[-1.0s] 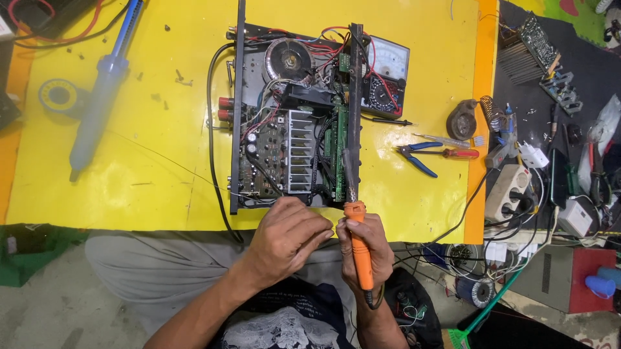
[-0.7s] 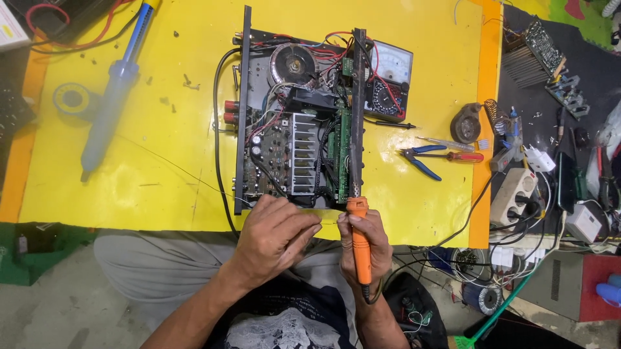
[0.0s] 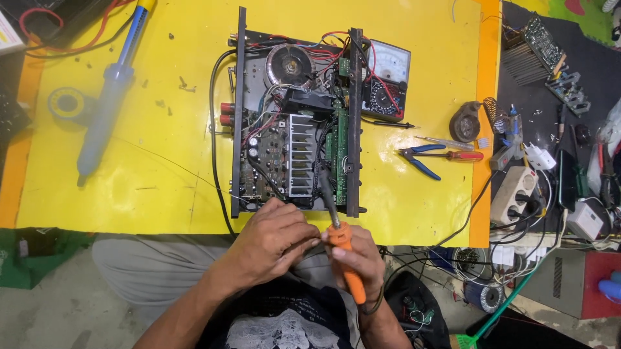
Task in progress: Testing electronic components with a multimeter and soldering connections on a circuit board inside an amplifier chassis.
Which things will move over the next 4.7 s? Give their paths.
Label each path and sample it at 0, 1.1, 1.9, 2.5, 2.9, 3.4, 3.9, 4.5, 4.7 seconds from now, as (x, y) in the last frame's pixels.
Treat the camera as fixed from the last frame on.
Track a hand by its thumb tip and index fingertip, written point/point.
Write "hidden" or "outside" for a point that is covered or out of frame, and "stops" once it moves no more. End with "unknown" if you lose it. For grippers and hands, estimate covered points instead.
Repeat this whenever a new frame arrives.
orange soldering iron: (341, 242) (314, 246) (307, 263) (360, 261) (414, 234) (425, 208) (399, 227) (384, 229) (382, 231)
thin solder wire strand: (204, 180) (204, 182) (204, 183) (193, 199) (180, 160) (196, 120) (194, 111) stops
left hand: (318, 244)/(317, 235) (292, 252)/(291, 258) (293, 256)/(286, 258) (310, 267)/(307, 260) (293, 181)/(286, 173) (337, 135)/(336, 129) (322, 167)/(316, 162) stops
right hand: (330, 265)/(332, 250) (301, 259)/(308, 254) (295, 266)/(297, 271) (340, 268)/(362, 269) (412, 248)/(422, 234) (426, 222)/(439, 205) (400, 234)/(411, 223) (381, 237)/(393, 227) (379, 239)/(392, 228)

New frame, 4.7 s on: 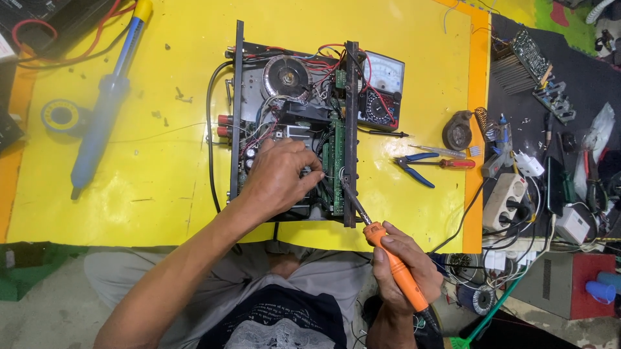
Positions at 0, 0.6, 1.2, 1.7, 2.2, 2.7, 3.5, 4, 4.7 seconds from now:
orange soldering iron: (381, 242) (376, 244) (372, 241) (371, 239) (378, 241) (397, 225) (359, 242) (358, 239) (369, 247)
left hand: (323, 176)/(317, 171) (323, 178)/(317, 170) (322, 178)/(318, 171) (323, 177)/(318, 172) (322, 173)/(316, 169) (316, 165)/(318, 169) stops
right hand: (378, 250)/(391, 240) (375, 251)/(389, 242) (368, 248)/(383, 238) (368, 246)/(381, 237) (379, 251)/(391, 242) (383, 235)/(400, 226) (351, 253)/(362, 239) (349, 248)/(360, 237) (365, 258)/(373, 248)

